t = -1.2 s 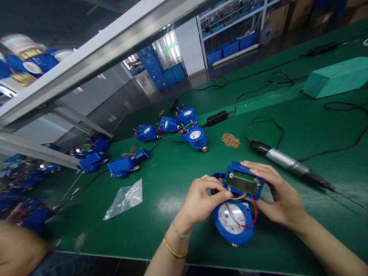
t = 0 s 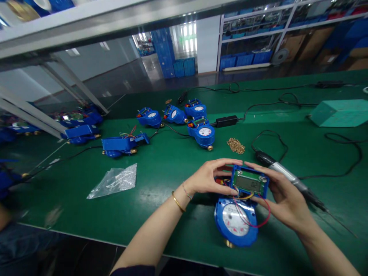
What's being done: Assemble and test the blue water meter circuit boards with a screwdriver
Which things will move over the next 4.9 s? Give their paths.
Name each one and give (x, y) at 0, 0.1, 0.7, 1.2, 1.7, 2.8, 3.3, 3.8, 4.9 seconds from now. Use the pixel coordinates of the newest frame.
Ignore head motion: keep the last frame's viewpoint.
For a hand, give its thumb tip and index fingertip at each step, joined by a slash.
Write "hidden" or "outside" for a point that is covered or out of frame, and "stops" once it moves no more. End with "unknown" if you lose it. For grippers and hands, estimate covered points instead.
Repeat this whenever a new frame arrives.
LCD circuit board in blue frame: (249, 182) (248, 181) (242, 175) (244, 175) (243, 174) (242, 176) (245, 175) stops
left hand: (239, 199)/(245, 165) (239, 198)/(242, 165) (239, 193)/(234, 163) (240, 192)/(234, 163) (243, 193)/(233, 162) (239, 190)/(232, 164) (236, 186)/(234, 179) (237, 184)/(235, 183) (239, 186)/(242, 163)
right hand: (250, 197)/(254, 171) (252, 196)/(254, 167) (243, 196)/(246, 193) (245, 193)/(247, 196) (243, 193)/(244, 194) (244, 188)/(245, 160) (246, 185)/(249, 165) stops

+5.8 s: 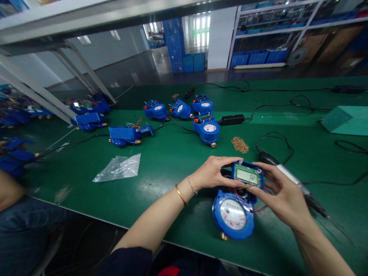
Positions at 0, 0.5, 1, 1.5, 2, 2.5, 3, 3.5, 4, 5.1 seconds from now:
left hand: (244, 188)/(246, 161) (240, 186)/(245, 162) (238, 177)/(240, 161) (233, 180)/(247, 164) (241, 192)/(249, 165) (244, 190)/(245, 160) (242, 183)/(256, 167) (245, 183)/(256, 162) (244, 185)/(253, 162) (242, 185)/(245, 157)
right hand: (247, 184)/(252, 166) (248, 187)/(252, 167) (243, 195)/(247, 160) (235, 181)/(246, 166) (238, 182)/(249, 165) (255, 205)/(250, 199) (251, 181)/(243, 187) (253, 180)/(245, 189) (252, 181)/(247, 192) (249, 181)/(247, 195)

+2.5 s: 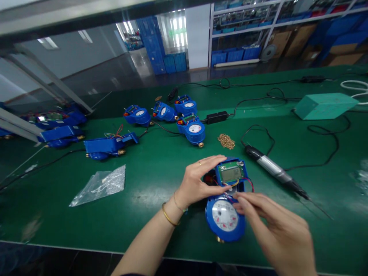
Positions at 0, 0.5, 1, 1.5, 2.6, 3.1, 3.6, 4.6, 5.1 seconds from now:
left hand: (232, 191)/(229, 161) (229, 184)/(239, 167) (233, 184)/(239, 162) (232, 186)/(236, 162) (230, 186)/(229, 157) (230, 187)/(230, 158) (231, 187)/(231, 159) (232, 187)/(227, 157) (231, 183)/(223, 158)
right hand: (243, 206)/(238, 201) (237, 182)/(231, 187) (239, 180)/(234, 190) (238, 182)/(236, 193) (236, 182)/(236, 195) (239, 181)/(237, 196) (241, 182)/(236, 195) (238, 183)/(233, 193) (234, 183)/(232, 193)

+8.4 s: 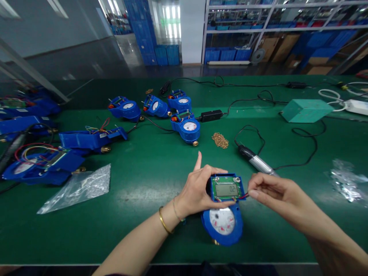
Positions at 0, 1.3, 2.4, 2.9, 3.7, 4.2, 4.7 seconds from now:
LCD circuit board in blue frame: (227, 188) (220, 182) (219, 187) (221, 188) (224, 190) (219, 188) (221, 190)
blue water meter with white dial: (222, 220) (222, 220) (225, 220) (229, 219) (230, 218) (225, 219) (225, 223)
left hand: (237, 209)/(227, 175) (231, 197)/(213, 172) (229, 205)/(216, 174) (232, 207)/(224, 174) (233, 209)/(226, 177) (231, 205)/(221, 174) (230, 203)/(224, 175)

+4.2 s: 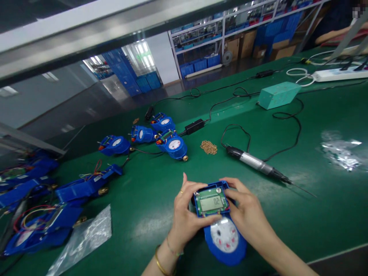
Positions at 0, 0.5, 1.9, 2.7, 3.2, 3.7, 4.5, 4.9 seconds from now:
LCD circuit board in blue frame: (211, 202) (213, 204) (208, 208) (213, 214) (216, 218) (213, 214) (215, 208) (214, 207)
blue water meter with white dial: (224, 235) (225, 239) (226, 244) (227, 249) stops
left hand: (224, 218)/(208, 188) (223, 216)/(209, 189) (219, 223)/(201, 192) (222, 225)/(202, 197) (225, 232)/(205, 202) (224, 227)/(203, 198) (227, 222)/(210, 196) (224, 220)/(208, 195)
right hand: (226, 196)/(215, 197) (230, 203)/(218, 202) (222, 201)/(211, 204) (221, 204)/(212, 205) (222, 206)/(213, 208) (224, 207)/(214, 208) (228, 215)/(213, 208) (227, 213)/(217, 202)

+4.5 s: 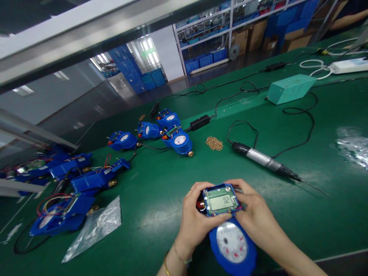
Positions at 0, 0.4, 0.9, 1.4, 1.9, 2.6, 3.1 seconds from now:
left hand: (232, 214)/(215, 189) (229, 212)/(213, 188) (229, 214)/(213, 189) (230, 215)/(213, 189) (230, 215)/(213, 188) (236, 217)/(216, 190) (241, 223)/(217, 191)
right hand: (233, 208)/(218, 201) (232, 206)/(222, 195) (240, 200)/(233, 198) (237, 202)/(235, 208) (240, 202)/(236, 202) (241, 211)/(233, 202) (243, 207)/(236, 188)

